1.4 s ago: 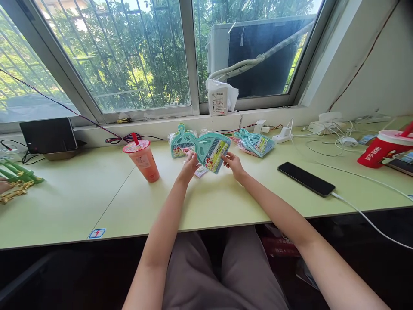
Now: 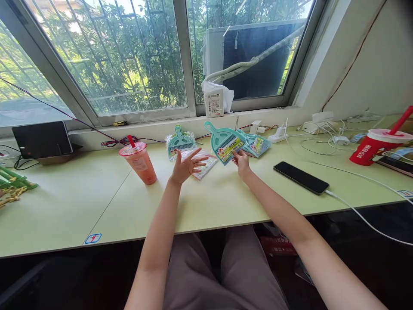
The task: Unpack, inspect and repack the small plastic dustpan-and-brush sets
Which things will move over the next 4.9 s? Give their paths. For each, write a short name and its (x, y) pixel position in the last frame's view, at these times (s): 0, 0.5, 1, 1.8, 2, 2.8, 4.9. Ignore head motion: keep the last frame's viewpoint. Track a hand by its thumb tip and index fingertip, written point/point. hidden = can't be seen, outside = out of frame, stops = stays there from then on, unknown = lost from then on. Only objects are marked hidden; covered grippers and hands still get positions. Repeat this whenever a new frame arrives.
teal plastic dustpan: (226, 143) (210, 153) (192, 149) (211, 159) (188, 146) (214, 161) (201, 154)
small teal brush: (225, 142) (210, 152) (194, 150) (221, 166) (224, 159) (218, 161) (202, 154)
colorful paper label: (230, 150) (218, 156) (233, 160) (245, 149) (245, 149) (245, 149) (234, 155)
left hand: (180, 147)/(201, 152) (202, 154)/(202, 154) (185, 151)/(186, 149) (210, 158)/(209, 157) (172, 150)/(180, 150) (218, 165)/(216, 158) (195, 153)/(187, 153)
right hand: (231, 149)/(234, 152) (219, 156)/(220, 157) (239, 149)/(243, 147) (216, 160)/(220, 159) (223, 152)/(224, 154) (217, 157)/(219, 160) (233, 153)/(238, 155)

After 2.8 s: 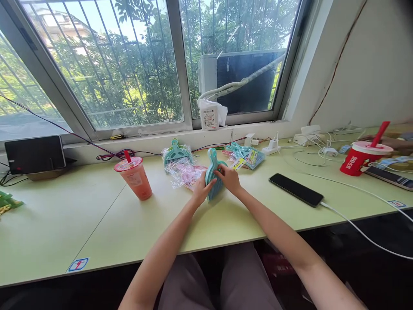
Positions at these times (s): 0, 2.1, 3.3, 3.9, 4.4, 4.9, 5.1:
teal plastic dustpan: (212, 175) (198, 167) (206, 167) (206, 167) (219, 159) (211, 177) (211, 179)
small teal brush: (216, 175) (200, 167) (206, 166) (205, 166) (219, 159) (210, 176) (210, 178)
colorful paper label: (239, 163) (231, 168) (214, 171) (214, 170) (226, 162) (218, 174) (217, 175)
clear plastic bag: (181, 174) (181, 174) (181, 174) (181, 174) (184, 173) (174, 177) (170, 186)
left hand: (216, 178)/(213, 171) (192, 167)/(185, 166) (207, 173)/(191, 165) (207, 173)/(191, 166) (193, 179)/(198, 174) (185, 173)/(184, 168) (184, 175)/(180, 171)
right hand: (214, 171)/(217, 174) (230, 165)/(235, 168) (219, 166)/(223, 164) (214, 173)/(215, 169) (224, 165)/(227, 163) (219, 178)/(218, 173) (219, 179)/(217, 174)

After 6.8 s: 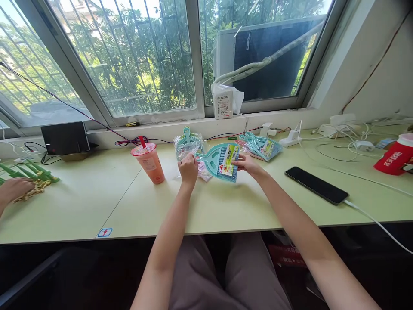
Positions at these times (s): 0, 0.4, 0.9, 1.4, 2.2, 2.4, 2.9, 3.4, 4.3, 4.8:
teal plastic dustpan: (221, 161) (222, 158) (217, 161) (218, 153) (222, 151) (219, 154) (229, 155) (247, 148) (229, 155) (220, 152)
small teal brush: (220, 160) (221, 158) (215, 159) (217, 151) (222, 150) (219, 152) (228, 154) (247, 146) (228, 154) (220, 151)
colorful paper label: (228, 159) (228, 158) (221, 161) (226, 156) (229, 157) (226, 158) (237, 160) (252, 155) (235, 163) (228, 160)
clear plastic bag: (189, 155) (186, 150) (201, 153) (207, 147) (217, 148) (218, 151) (228, 154) (246, 146) (229, 155) (220, 152)
left hand: (194, 159)/(194, 158) (193, 158)/(192, 157) (207, 161)/(209, 157) (196, 151)/(198, 148) (217, 160)/(210, 155) (219, 163)/(210, 159) (230, 169)/(218, 159) (243, 175)/(237, 167) (230, 165)/(224, 162) (219, 160)/(215, 159)
right hand: (230, 163)/(230, 157) (229, 160)/(232, 156) (222, 163)/(225, 159) (226, 158)/(228, 156) (226, 159)/(232, 157) (226, 159)/(230, 157) (240, 150)/(240, 149) (257, 148)/(259, 146) (241, 154)/(242, 153) (227, 160)/(231, 153)

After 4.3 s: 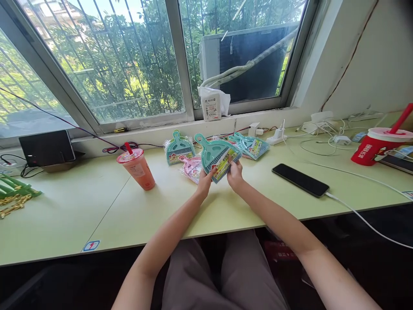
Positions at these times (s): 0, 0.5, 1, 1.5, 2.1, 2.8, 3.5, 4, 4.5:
teal plastic dustpan: (217, 158) (208, 155) (209, 155) (211, 156) (211, 157) (211, 156) (212, 156) (210, 156) (197, 151)
small teal brush: (216, 156) (208, 153) (208, 154) (210, 154) (210, 155) (210, 155) (211, 155) (209, 155) (195, 150)
colorful paper label: (223, 164) (216, 162) (217, 162) (217, 161) (216, 162) (218, 162) (218, 162) (216, 161) (203, 154)
clear plastic bag: (217, 158) (208, 155) (209, 155) (211, 156) (211, 157) (211, 156) (212, 156) (210, 156) (197, 151)
left hand: (217, 167)/(212, 164) (207, 163)/(204, 162) (208, 163)/(205, 160) (212, 166)/(206, 160) (213, 167)/(207, 162) (215, 167)/(208, 163) (214, 168)/(208, 163) (213, 168)/(208, 163) (198, 163)/(192, 159)
right hand: (228, 155)/(230, 154) (215, 162)/(219, 155) (215, 163)/(221, 154) (216, 160)/(221, 155) (215, 161)/(220, 156) (217, 160)/(222, 151) (216, 161)/(221, 153) (215, 161)/(219, 156) (217, 159)/(217, 153)

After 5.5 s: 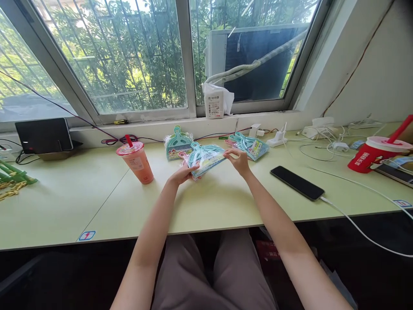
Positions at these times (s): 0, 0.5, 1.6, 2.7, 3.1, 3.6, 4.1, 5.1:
teal plastic dustpan: (206, 158) (208, 155) (214, 155) (210, 155) (211, 154) (204, 149) (212, 150) hidden
small teal brush: (205, 158) (208, 153) (214, 153) (210, 154) (211, 152) (203, 149) (211, 148) hidden
colorful paper label: (209, 164) (211, 162) (216, 163) (211, 164) (213, 162) (209, 157) (217, 158) hidden
clear plastic bag: (206, 158) (208, 155) (214, 155) (210, 155) (211, 154) (204, 149) (212, 150) hidden
left hand: (200, 167)/(199, 160) (205, 171)/(203, 161) (205, 160)/(208, 156) (198, 160)/(198, 158) (200, 160)/(199, 157) (196, 158)/(194, 157) (205, 160)/(202, 157) (205, 162)/(206, 163)
right hand: (223, 154)/(223, 155) (223, 154)/(221, 152) (226, 154)/(226, 152) (217, 159)/(221, 155) (223, 155)/(223, 156) (224, 154)/(218, 150) (215, 158)/(217, 158) unknown

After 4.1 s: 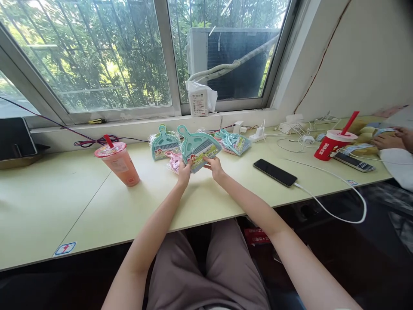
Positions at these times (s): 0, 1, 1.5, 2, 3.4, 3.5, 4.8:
teal plastic dustpan: (199, 148) hidden hidden hidden (243, 145) stops
small teal brush: (198, 146) hidden hidden hidden (242, 144) stops
colorful paper label: (204, 156) hidden hidden hidden (249, 149) stops
clear plastic bag: (199, 148) hidden hidden hidden (243, 145) stops
pink dustpan and brush set: (176, 162) (176, 162) (176, 162) (176, 162) (183, 163) (184, 162) (208, 146)
clear plastic bag: (176, 164) (176, 164) (176, 164) (176, 164) (184, 165) (185, 164) (163, 151)
colorful paper label: hidden hidden hidden hidden (189, 166) (190, 165) (216, 154)
left hand: (193, 158)/(189, 156) (193, 160)/(194, 161) (197, 164)/(197, 164) (190, 163)/(194, 162) unknown

